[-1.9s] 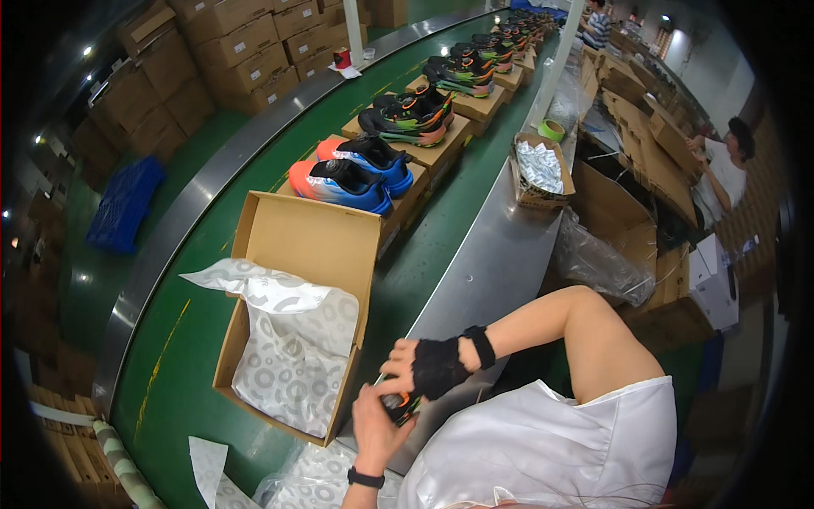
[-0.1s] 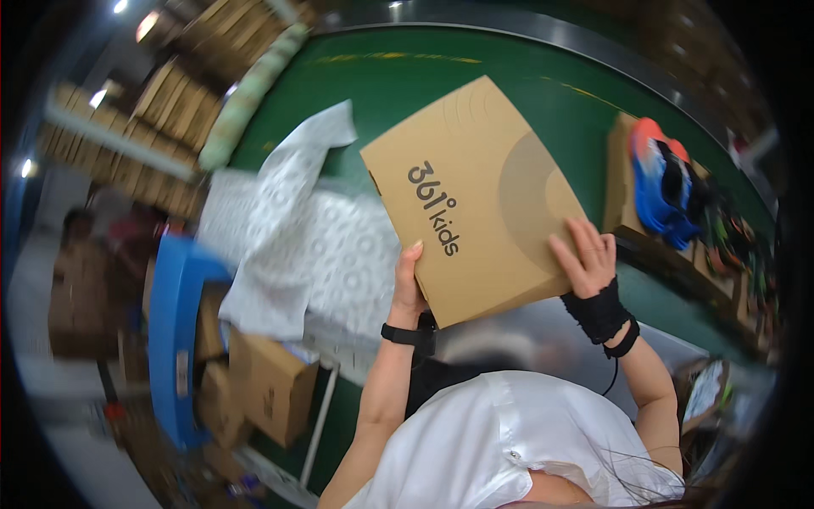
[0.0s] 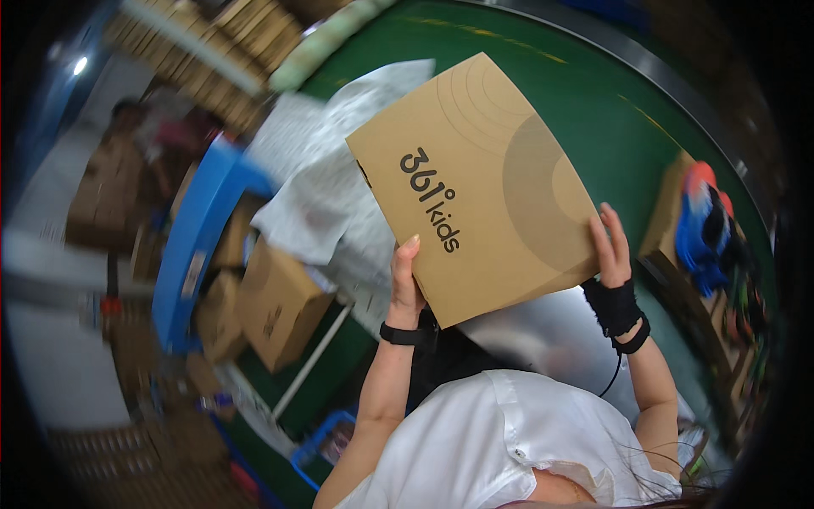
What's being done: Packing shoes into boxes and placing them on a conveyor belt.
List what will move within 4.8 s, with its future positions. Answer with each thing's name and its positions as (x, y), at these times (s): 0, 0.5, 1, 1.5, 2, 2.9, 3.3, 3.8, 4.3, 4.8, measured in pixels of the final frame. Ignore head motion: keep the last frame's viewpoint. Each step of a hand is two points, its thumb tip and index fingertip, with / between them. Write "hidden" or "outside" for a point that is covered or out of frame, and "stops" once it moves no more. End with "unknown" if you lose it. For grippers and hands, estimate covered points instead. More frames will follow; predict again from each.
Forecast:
brown 361 kids shoebox: (471, 191) (320, 367) (341, 432) (328, 393) (245, 250) stops
patterned white tissue sheet: (333, 159) (333, 159) (336, 173) (296, 192) (377, 198) (418, 167) (504, 121) (578, 135) (438, 78) (560, 109)
blue and coral sneaker: (696, 235) (696, 235) (696, 235) (696, 235) (696, 235) (676, 201) (641, 250) (566, 261) (553, 308) (553, 308)
blue and coral sneaker: (717, 229) (717, 229) (717, 229) (717, 229) (717, 229) (694, 249) (677, 303) (625, 298) (556, 273) (556, 273)
brown 361 kids shoebox: (668, 235) (668, 235) (668, 235) (668, 235) (668, 235) (668, 235) (668, 235) (668, 235) (668, 235) (638, 181)
left hand: (414, 241)/(436, 228) (295, 442)/(303, 417) (322, 475)/(328, 459) (305, 428)/(316, 414) (310, 275)/(332, 257) (359, 197)/(361, 190) (479, 133)/(481, 123) (564, 188)/(558, 190) (409, 112)/(428, 108) (575, 176)/(572, 175)
right hand: (594, 250)/(590, 218) (411, 222)/(417, 177) (358, 195)/(362, 198) (300, 253)/(300, 253) (422, 225)/(425, 250) (690, 216)/(695, 210) (665, 274)/(667, 258) (588, 282)/(597, 270) (568, 274)/(567, 263) (611, 237)/(646, 216)

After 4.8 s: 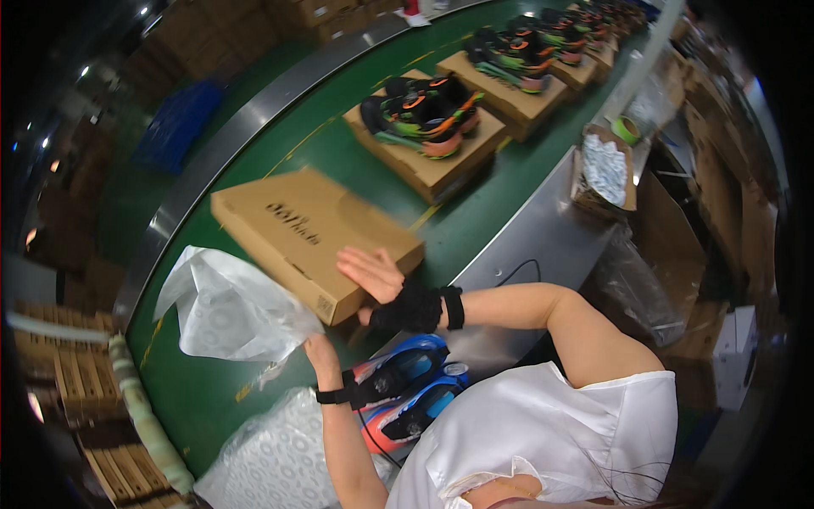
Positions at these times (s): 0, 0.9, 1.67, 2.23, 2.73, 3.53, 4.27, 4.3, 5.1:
patterned white tissue sheet: (235, 309) (257, 332) (324, 362) (281, 279) (326, 243) (298, 256) (294, 265) (294, 265) hidden
blue and coral sneaker: (413, 410) (413, 410) (413, 410) (413, 410) (380, 426) (295, 379) hidden hidden hidden
blue and coral sneaker: (397, 369) (397, 369) (397, 369) (397, 369) (397, 369) (397, 369) (379, 360) (370, 364) hidden
brown 361 kids shoebox: (315, 239) (295, 287) (295, 287) (295, 287) (295, 287) (295, 287) (295, 287) (295, 287) (301, 301)
left hand: (301, 319)/(303, 307) (273, 437)/(284, 437) (350, 499)/(344, 491) (239, 417)/(249, 420) (252, 361)/(253, 366) (256, 332)/(265, 316) (401, 392)/(367, 372) (391, 394)/(359, 375) (267, 361)/(279, 353)
right hand: (365, 304)/(347, 260) (605, 139)/(602, 137) (253, 299)/(237, 285) (404, 95)/(403, 104) (449, 399)/(456, 397) (310, 357)/(309, 347) (408, 309)/(415, 313) (400, 307)/(405, 310) (382, 297)/(354, 299)

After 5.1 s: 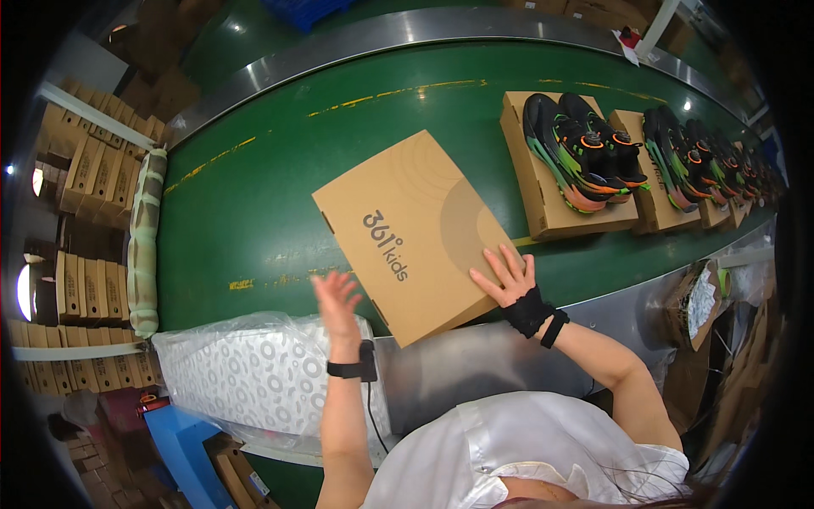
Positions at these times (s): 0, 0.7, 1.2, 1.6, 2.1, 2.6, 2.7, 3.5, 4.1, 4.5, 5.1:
brown 361 kids shoebox: (417, 238) (347, 264) (339, 442) outside outside stops
left hand: (336, 276)/(350, 272) (298, 323)/(323, 297) outside/(354, 499) outside outside outside outside outside outside outside outside
right hand: (496, 283)/(474, 271) (487, 313)/(468, 303) (492, 363)/(471, 364) (419, 507)/(411, 500) outside outside outside outside outside outside outside

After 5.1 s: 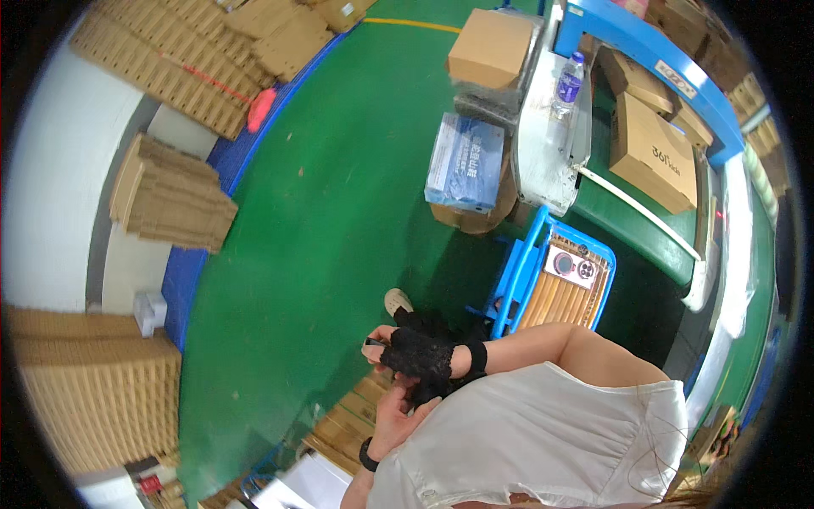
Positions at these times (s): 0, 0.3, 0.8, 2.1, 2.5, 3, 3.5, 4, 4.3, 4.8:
small black device: (375, 344) (318, 250) (332, 158) (445, 12) (427, 5) (432, 19) (445, 22) (473, 62) hidden hidden
small black device: hidden hidden hidden (396, 31) (398, 21) (401, 9) outside hidden hidden hidden
plain brown cardboard box: (492, 48) (492, 48) (492, 48) (492, 48) (492, 48) (492, 48) (492, 48) (495, 46) (493, 63) (497, 70)
left hand: (439, 401)/(421, 376) (372, 330)/(370, 309) (338, 205)/(347, 204) (392, 30)/(408, 36) (383, 22)/(400, 25) (383, 23)/(400, 32) (400, 7)/(412, 0) (455, 43)/(455, 53) (455, 48)/(454, 68) (452, 49)/(448, 72)
right hand: (362, 353)/(366, 351) (308, 252)/(318, 242) (322, 158)/(331, 156) (440, 9)/(446, 16) (422, 8)/(434, 0) (426, 19)/(437, 17) (430, 18)/(437, 22) (469, 57)/(475, 64) (462, 107)/(468, 112) (452, 103)/(458, 109)

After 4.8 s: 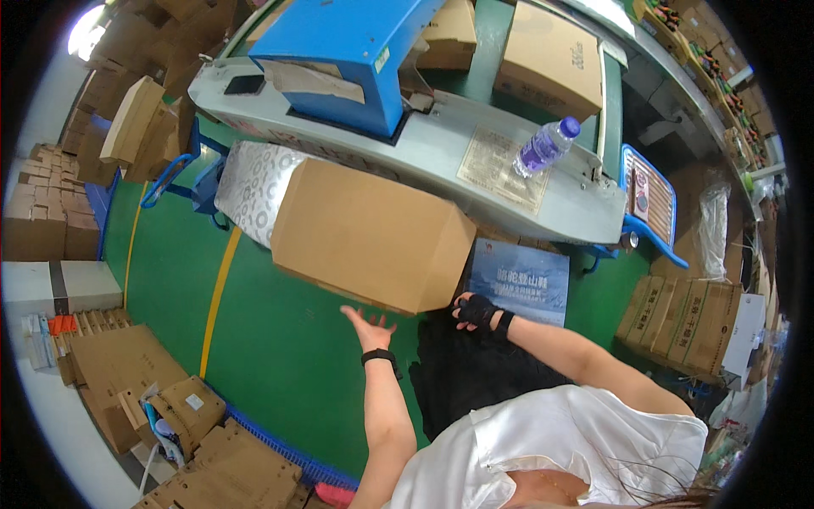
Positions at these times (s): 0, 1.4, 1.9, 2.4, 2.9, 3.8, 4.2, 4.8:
plain brown cardboard box: (371, 237) (399, 245) (691, 412) hidden hidden hidden hidden hidden
left hand: (345, 307)/(366, 309) (389, 282)/(375, 279) (680, 395)/(683, 385) (725, 356)/(727, 339) (748, 148)/(751, 158) (681, 69)/(678, 70) (667, 55)/(664, 56) (644, 49)/(641, 52)
right hand: (454, 312)/(454, 302) (613, 256)/(592, 246) (720, 353)/(717, 331) (749, 307)/(757, 305) (755, 190)/(746, 182) (718, 148)/(718, 153) (733, 141)/(730, 142) (728, 147)/(722, 149)

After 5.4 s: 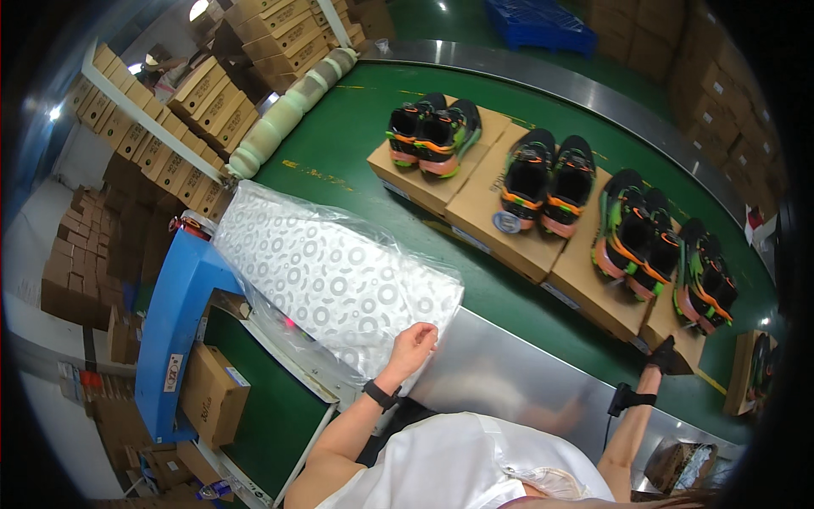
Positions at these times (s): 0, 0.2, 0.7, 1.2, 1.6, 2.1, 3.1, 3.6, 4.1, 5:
brown 361 kids shoebox: (432, 163) (382, 149) (310, 130) (305, 122) (305, 122) (305, 122) hidden hidden hidden hidden
pair of black-green-orange sneakers: (432, 134) (376, 124) (298, 114) (293, 109) (293, 109) (293, 109) hidden hidden hidden hidden
brown 361 kids shoebox: (521, 210) (456, 196) (345, 169) (335, 175) (343, 160) (335, 170) (454, 205) stops
pair of black-green-orange sneakers: (547, 182) (476, 164) (351, 142) (348, 139) (351, 126) (344, 131) (444, 161) stops
brown 361 kids shoebox: (604, 274) (553, 243) (431, 200) (406, 199) (406, 199) (406, 199) hidden hidden hidden hidden
pair of black-green-orange sneakers: (636, 235) (577, 205) (442, 162) (425, 164) (425, 164) (425, 164) hidden hidden hidden hidden
brown 361 kids shoebox: (674, 324) (641, 292) (526, 233) (541, 245) (510, 225) (502, 225) (663, 332) stops
pair of black-green-orange sneakers: (703, 277) (667, 238) (551, 185) (557, 197) (536, 184) (532, 185) (666, 284) (621, 403) (554, 419) (550, 407)
left hand: (435, 332)/(436, 331) (430, 336)/(432, 336) (361, 265)/(365, 257) (338, 198)/(344, 202) (332, 174)/(334, 180) (314, 192)/(310, 196) (541, 327)/(543, 317) (653, 371)/(652, 358) (599, 315)/(588, 310) (578, 303)/(584, 286)
right hand: (674, 334)/(663, 346) (638, 300)/(631, 318) (496, 250)/(502, 266) (550, 290)/(549, 296) (505, 272)/(502, 279) (495, 274)/(492, 276) (665, 307)/(675, 296) (646, 357)/(648, 346) (590, 409)/(591, 414) (702, 426)/(707, 432)

